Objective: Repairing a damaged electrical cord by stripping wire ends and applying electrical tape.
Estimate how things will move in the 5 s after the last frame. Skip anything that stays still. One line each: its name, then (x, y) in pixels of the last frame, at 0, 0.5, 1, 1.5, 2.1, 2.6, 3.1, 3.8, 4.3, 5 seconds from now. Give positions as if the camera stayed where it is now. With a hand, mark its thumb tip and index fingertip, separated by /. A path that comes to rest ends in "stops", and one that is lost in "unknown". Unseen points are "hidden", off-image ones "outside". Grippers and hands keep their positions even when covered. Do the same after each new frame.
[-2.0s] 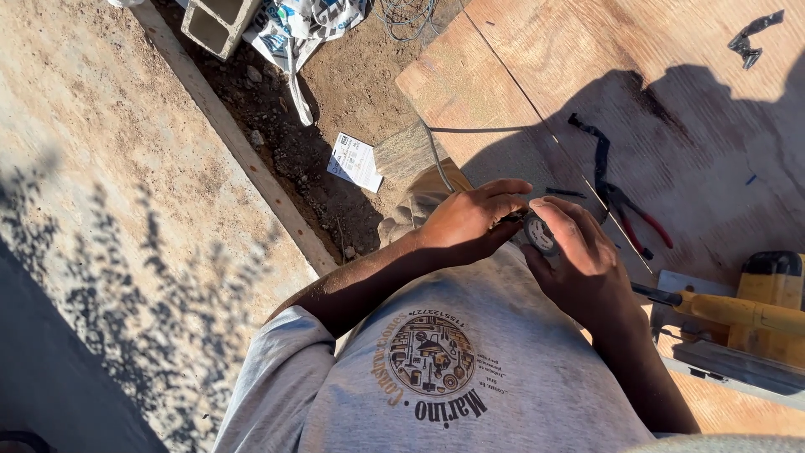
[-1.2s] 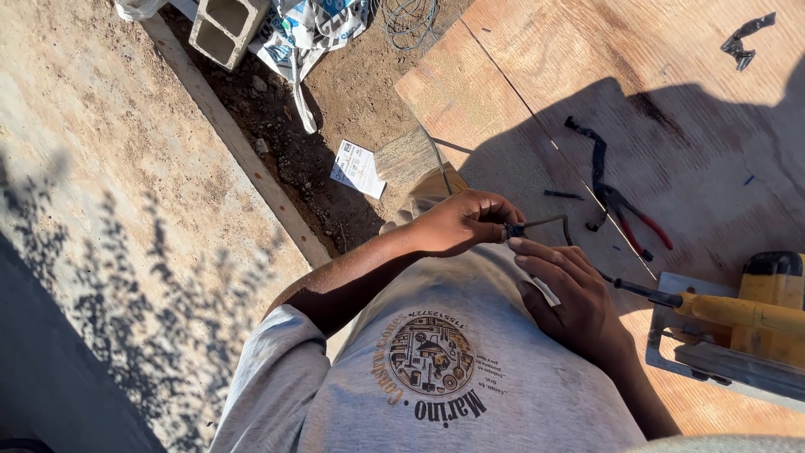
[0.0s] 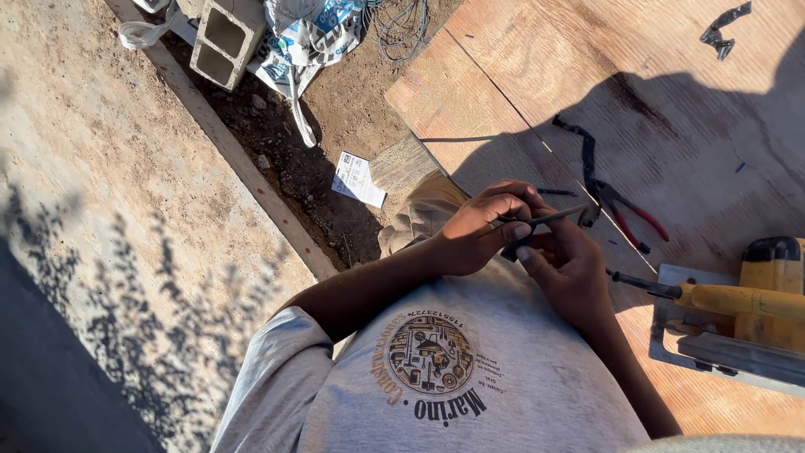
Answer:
roll of black electrical tape: (514, 247) (517, 223) (504, 228) (486, 167) (518, 189) (508, 229) (504, 201) (491, 209) (507, 173) (502, 230)
black power cord: (530, 223) (525, 205) (518, 227) (493, 198) (489, 194) (489, 206) (510, 206) (493, 204) (516, 199) (519, 200)
left hand: (527, 220)/(527, 222) (516, 203)/(522, 201) (509, 215)/(506, 218) (484, 198)/(475, 201) (489, 191)/(486, 172) (484, 202)/(488, 211) (507, 212)/(497, 210) (509, 176)/(526, 186) (506, 185)/(496, 157) (490, 254)/(490, 226)
right hand: (522, 248)/(535, 208) (508, 227)/(525, 197) (565, 189)/(551, 165) (510, 168)/(491, 128) (526, 214)/(552, 178) (507, 246)/(518, 220) (512, 217)/(514, 197) (491, 218)/(494, 209) (518, 195)/(525, 201) (532, 208)/(524, 204)

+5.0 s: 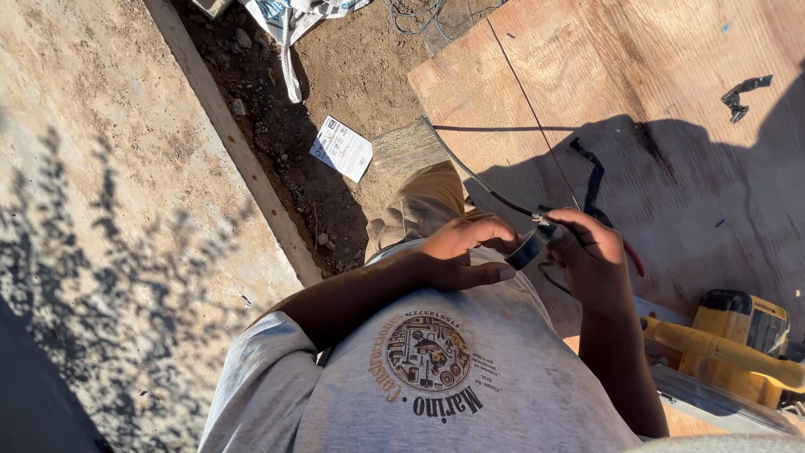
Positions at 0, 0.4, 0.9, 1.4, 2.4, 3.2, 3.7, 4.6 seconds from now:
roll of black electrical tape: (527, 249) (554, 252) (545, 261) (544, 237) (568, 213) (518, 253) (537, 203) (531, 271)
black power cord: (540, 219) (564, 224) (560, 230) (553, 228) (543, 237) (525, 232) (548, 230) (523, 240)
left hand: (510, 270)/(515, 243) (524, 273)/(541, 243) (553, 226)/(546, 227) (545, 225)/(539, 229) (540, 234)/(537, 247) (537, 244)/(533, 226) (534, 227)/(544, 225) (511, 239)/(525, 244)
right hand: (552, 230)/(544, 224) (580, 231)/(567, 223) (558, 234)/(553, 244) (553, 229)/(572, 206) (571, 235)/(596, 211) (538, 271)/(529, 287) (545, 199)/(544, 181) (512, 283)/(542, 288)

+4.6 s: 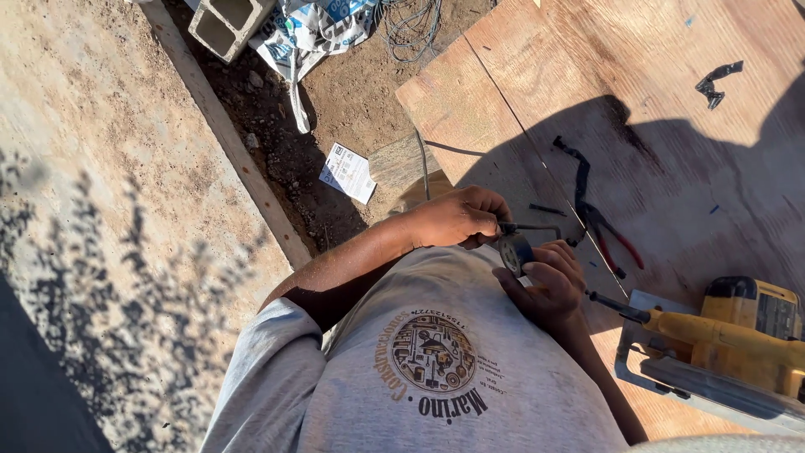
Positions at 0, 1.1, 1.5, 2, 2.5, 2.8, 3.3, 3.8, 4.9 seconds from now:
roll of black electrical tape: (514, 253) (539, 194) (486, 221) (476, 212) (491, 204) (480, 197) (464, 223) (472, 202) (468, 187)
black power cord: (507, 226) (499, 201) (493, 199) (496, 214) (491, 223) (510, 221) (505, 213) (510, 198) (509, 211)
left hand: (495, 226)/(510, 231) (499, 206)/(498, 191) (495, 186)/(506, 188) (485, 227)/(509, 177) (507, 211)/(531, 195) (491, 235)/(518, 159) (460, 241)/(482, 220) (457, 234)/(468, 226) (469, 201)/(487, 183)
right hand: (498, 267)/(527, 268) (540, 217)/(527, 208) (486, 237)/(483, 231) (497, 219)/(498, 206) (499, 227)/(502, 220) (501, 226)/(510, 232) (513, 216)/(529, 204) (527, 195)/(525, 194) (500, 223)/(506, 218)

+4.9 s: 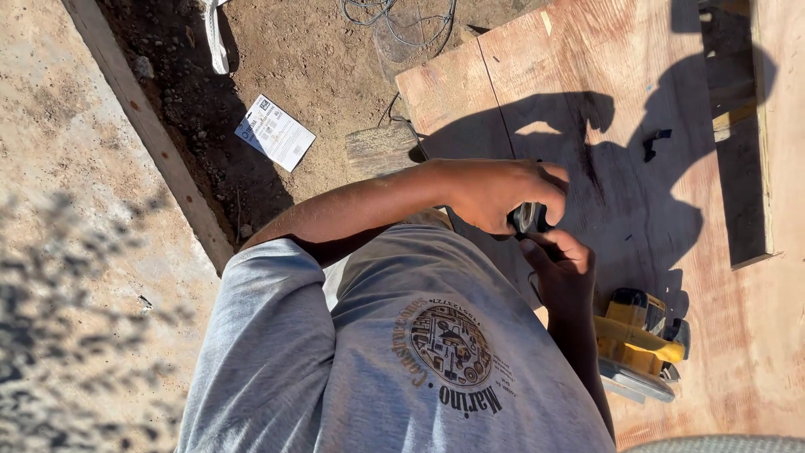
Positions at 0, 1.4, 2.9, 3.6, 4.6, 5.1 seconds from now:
roll of black electrical tape: (527, 218) (509, 228) (497, 225) (500, 218) (516, 205) (486, 234)
black power cord: (531, 235) (518, 230) (513, 234) (507, 209) (519, 224) (515, 221)
left hand: (522, 230)/(553, 221) (523, 233)/(527, 214) (505, 205)/(509, 214) (487, 257)/(486, 267) (526, 205)/(542, 207) (489, 268)/(536, 215)
right hand: (522, 245)/(525, 241) (523, 239)/(523, 234) (507, 238)/(514, 237) (522, 214)/(513, 211) (513, 227)/(528, 222) (516, 213)/(511, 215)

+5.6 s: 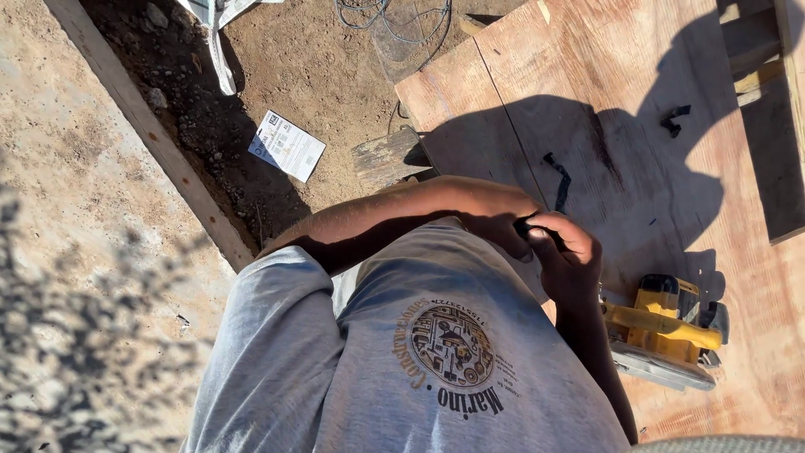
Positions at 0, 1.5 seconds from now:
roll of black electrical tape: (523, 228) (527, 203)
left hand: (537, 254)/(540, 246) (537, 229)/(553, 194)
right hand: (534, 228)/(531, 221) (543, 235)/(542, 235)

